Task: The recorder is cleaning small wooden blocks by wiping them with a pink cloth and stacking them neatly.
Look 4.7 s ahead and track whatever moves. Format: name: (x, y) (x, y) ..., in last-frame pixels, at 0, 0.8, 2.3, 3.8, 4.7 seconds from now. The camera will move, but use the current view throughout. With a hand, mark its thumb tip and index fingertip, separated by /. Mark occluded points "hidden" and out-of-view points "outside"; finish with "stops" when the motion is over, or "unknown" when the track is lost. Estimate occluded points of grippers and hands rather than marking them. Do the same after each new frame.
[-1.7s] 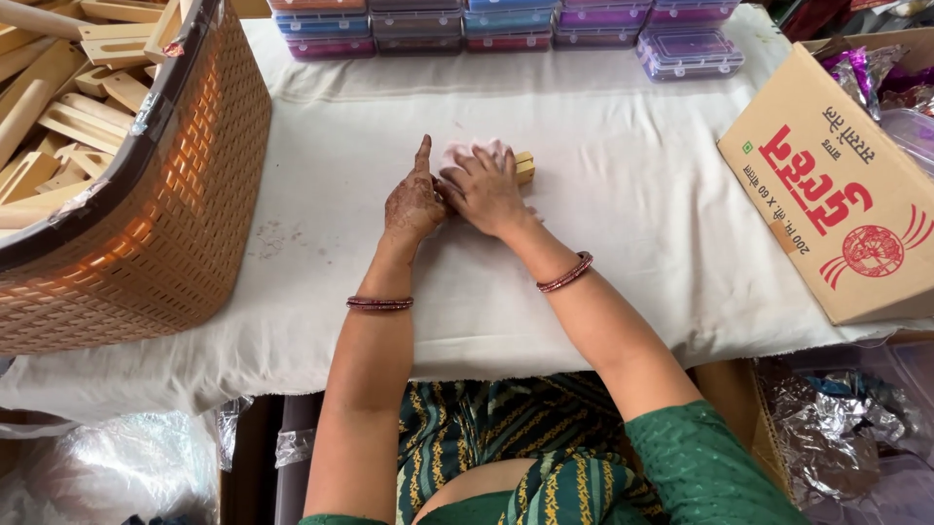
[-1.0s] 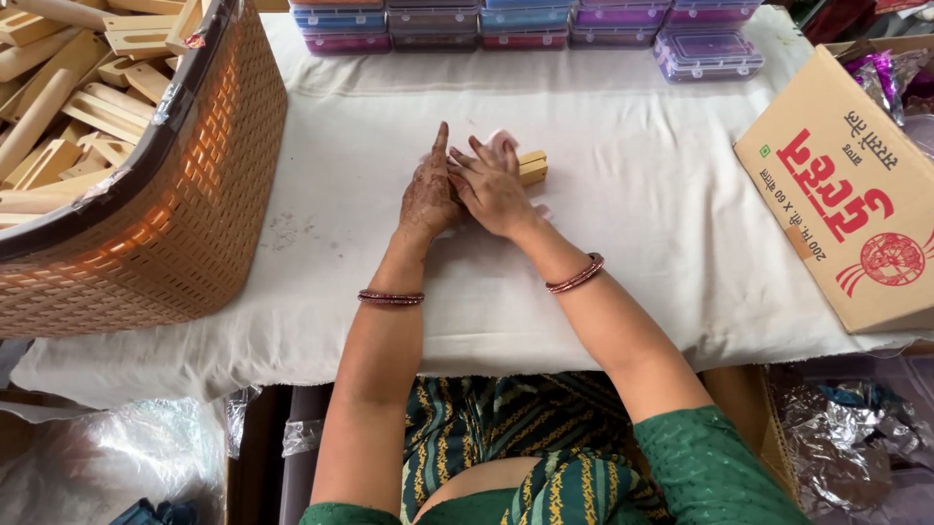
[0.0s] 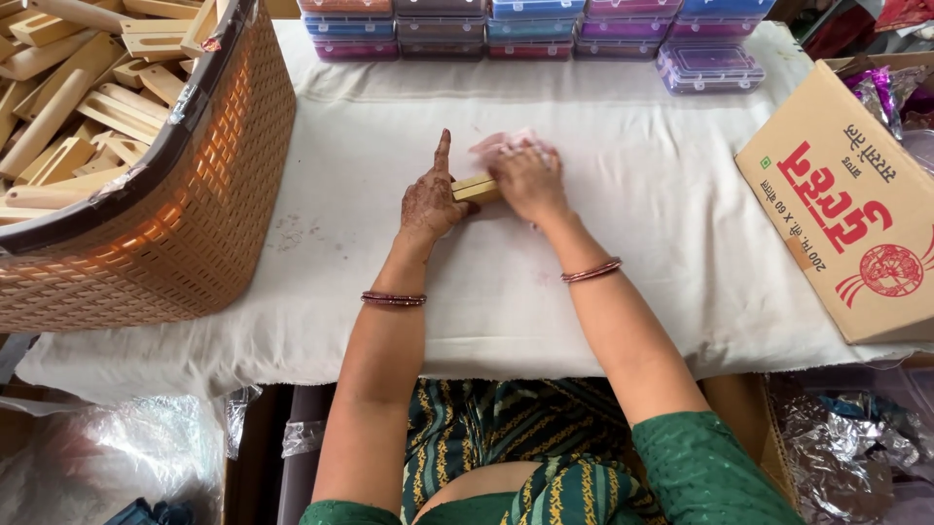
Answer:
wooden block pair: (496, 184) (497, 181) (485, 145) (478, 154) (465, 157)
pink cloth: (518, 150) (531, 153) (478, 149) (535, 150) (488, 191)
left hand: (471, 213)/(440, 130) (483, 209)/(469, 131) (450, 157)/(471, 155) (462, 155)/(479, 149) (443, 160)/(454, 160)
right hand: (486, 170)/(484, 155) (493, 170)/(506, 152) (448, 217)/(433, 159) (477, 176)/(480, 165) (458, 170)/(463, 159)

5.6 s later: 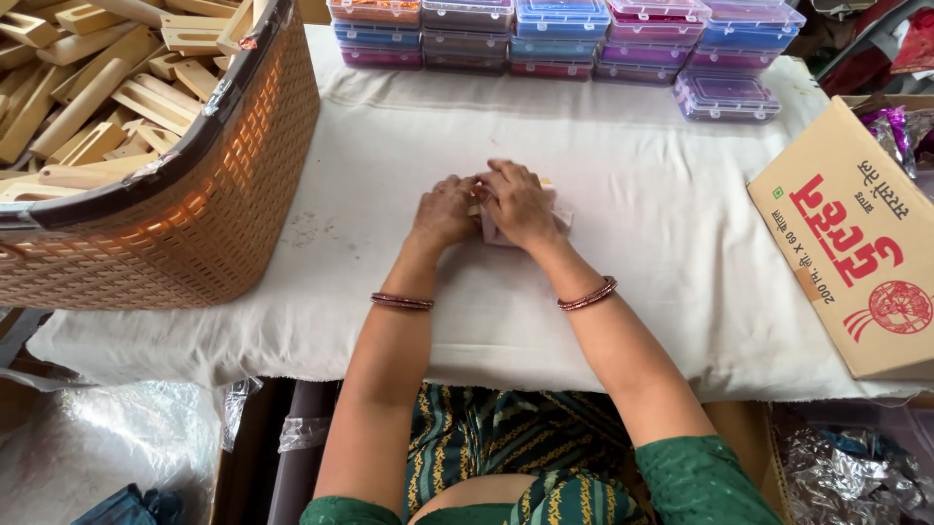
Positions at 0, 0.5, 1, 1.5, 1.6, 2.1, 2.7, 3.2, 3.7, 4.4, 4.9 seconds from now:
pink cloth: (520, 216) (533, 202) (535, 212) (511, 217) (522, 216) (519, 196) (498, 174) (552, 190) (571, 203) (529, 161) (557, 200)
left hand: (480, 212)/(481, 180) (492, 225)/(477, 197) (490, 232)/(475, 199) (476, 224)/(468, 196) (484, 230)/(470, 200) (480, 224)/(467, 199) (485, 227)/(470, 203) (491, 235)/(471, 202) stops
right hand: (476, 192)/(483, 176) (538, 156)/(542, 145) (527, 167)/(541, 157) (479, 198)/(480, 173) (512, 178)/(519, 168) (470, 207)/(469, 178) (472, 184)/(473, 150) (541, 159)/(549, 148) (521, 182)/(527, 171) (502, 174)/(504, 161) (553, 171)/(552, 164)

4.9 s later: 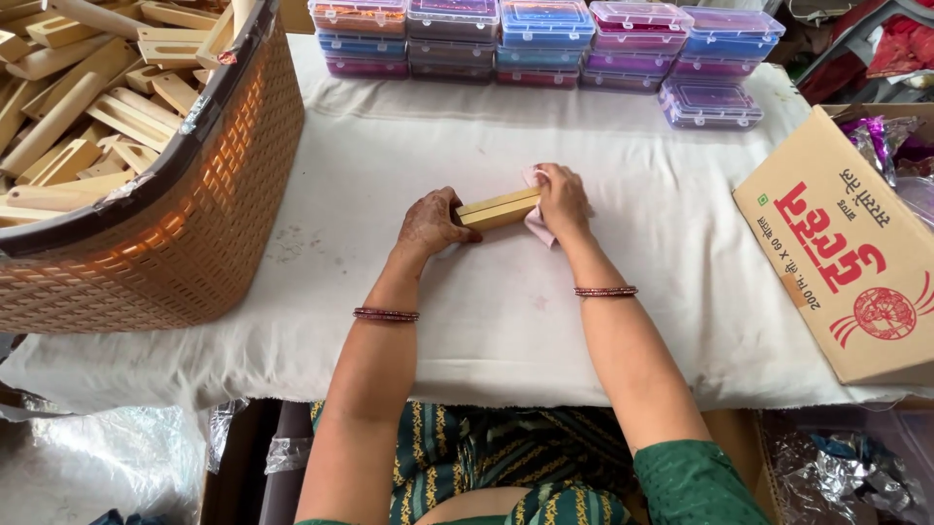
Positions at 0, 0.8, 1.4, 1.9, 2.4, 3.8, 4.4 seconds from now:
wooden block pair: (502, 209) (500, 209) (499, 208) (502, 207) (491, 165) (510, 187) (511, 203)
pink cloth: (541, 207) (536, 213) (529, 200) (499, 200) (515, 137) (551, 211) (533, 214)
left hand: (482, 245)/(461, 212) (480, 244)/(460, 213) (479, 240)/(458, 209) (470, 233)/(448, 156) (477, 183)/(479, 168) (486, 184)/(501, 187) (494, 190)/(508, 194)
right hand: (536, 178)/(536, 171) (521, 177)/(526, 169) (526, 181)/(527, 172) (468, 194)/(467, 176) (510, 167)/(516, 137) (564, 151)/(565, 152) (511, 185)/(512, 147)

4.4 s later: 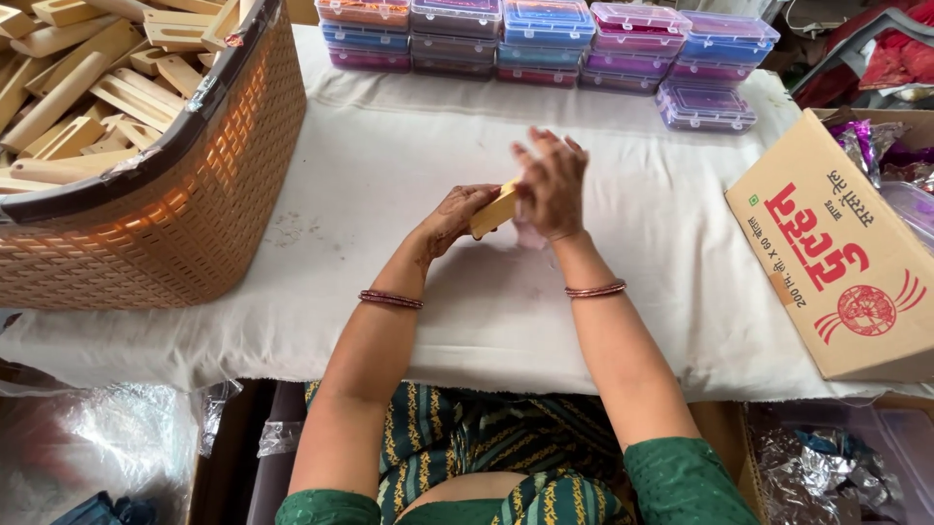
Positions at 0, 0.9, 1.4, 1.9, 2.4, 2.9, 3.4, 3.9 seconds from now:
wooden block pair: (511, 201) (513, 192) (492, 164) (493, 169) (508, 195) (507, 201) (495, 203) (492, 196)
pink cloth: (533, 211) (550, 195) (469, 184) (548, 167) (533, 181) (473, 212) (495, 194) (534, 205)
left hand: (495, 187)/(508, 193) (499, 187)/(507, 189) (456, 163)/(481, 164) (476, 174)/(485, 157) (494, 183)/(506, 174) (462, 217)/(456, 198) (467, 229)/(452, 206) (465, 225)/(447, 199)
right hand: (512, 183)/(514, 145) (567, 145)/(568, 131) (433, 225)/(428, 182) (565, 140)/(560, 135) (521, 165)/(524, 151) (460, 194)/(462, 154) (483, 185)/(504, 179) (538, 177)/(533, 181)

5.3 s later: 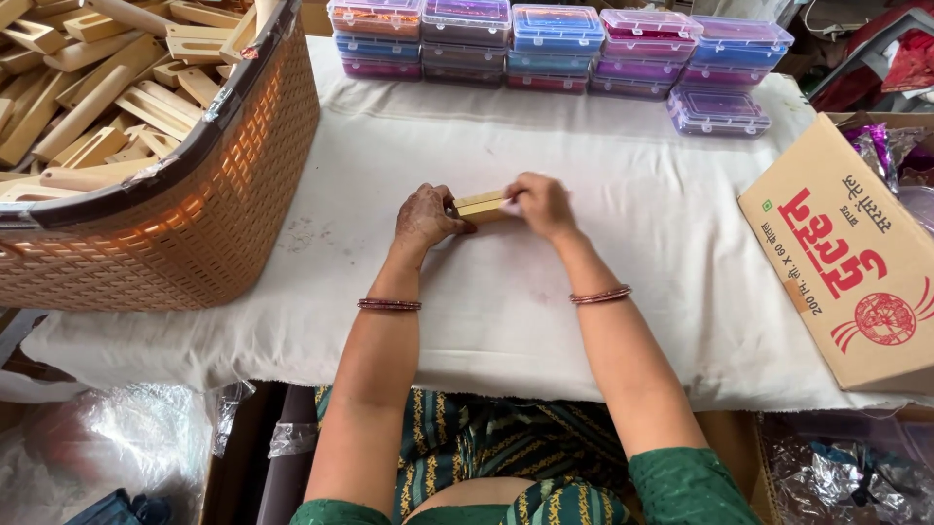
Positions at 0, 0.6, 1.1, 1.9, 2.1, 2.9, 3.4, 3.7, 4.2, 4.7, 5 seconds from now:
pink cloth: (518, 203) (488, 203) (467, 202) (491, 189) (531, 203) (528, 215) (542, 210) (551, 208) (471, 196) stops
left hand: (477, 234)/(453, 212) (467, 229)/(453, 206) (470, 230)/(453, 209) (470, 230)/(454, 212) (479, 235)/(457, 210) (481, 236)/(460, 210) (472, 225)/(460, 204) (483, 233)/(466, 194) (474, 225)/(455, 159) stops
right hand: (527, 193)/(509, 195) (469, 208)/(468, 194) (476, 218)/(459, 198) (467, 212)/(455, 190) (519, 184)/(522, 177) (546, 187)/(535, 190) (475, 230)/(466, 212) (556, 190)/(549, 187) (473, 209)/(464, 210) (534, 186)/(525, 185) (489, 202)/(473, 200)

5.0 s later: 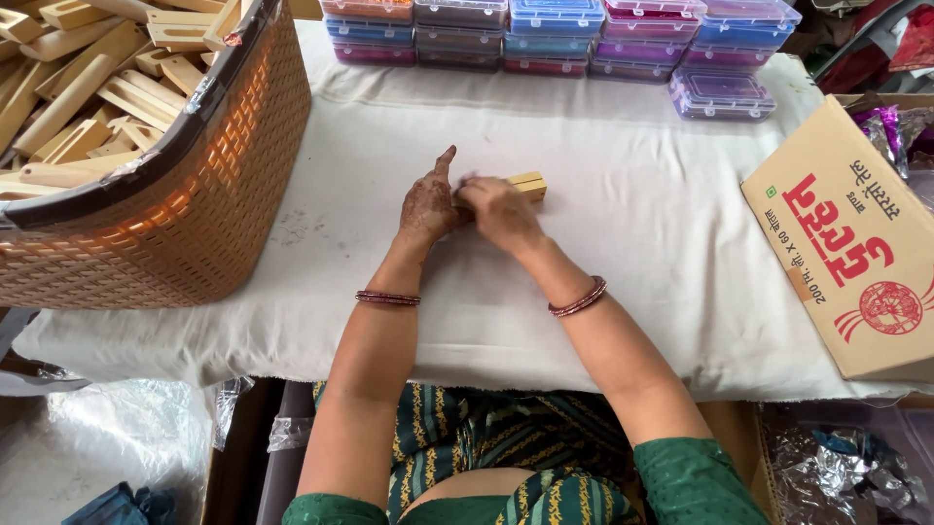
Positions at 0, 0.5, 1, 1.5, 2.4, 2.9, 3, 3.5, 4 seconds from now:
pink cloth: (470, 185) (542, 162) (554, 173) (553, 180) (551, 193) (507, 177) (507, 177) (503, 178) (499, 179)
left hand: (471, 214)/(446, 148) (484, 220)/(473, 149) (486, 226)/(465, 149) (477, 221)/(462, 146) (483, 226)/(456, 141) (478, 221)/(452, 141) (484, 225)/(453, 141) (469, 222)/(452, 142) (476, 216)/(448, 138)
right hand: (482, 188)/(465, 186) (536, 163)/(536, 164) (543, 168)/(541, 171) (498, 191)/(493, 184) (549, 168)/(546, 163) (483, 186)/(483, 164) (516, 171)/(518, 155) (466, 197)/(462, 172) (485, 187)/(483, 167)

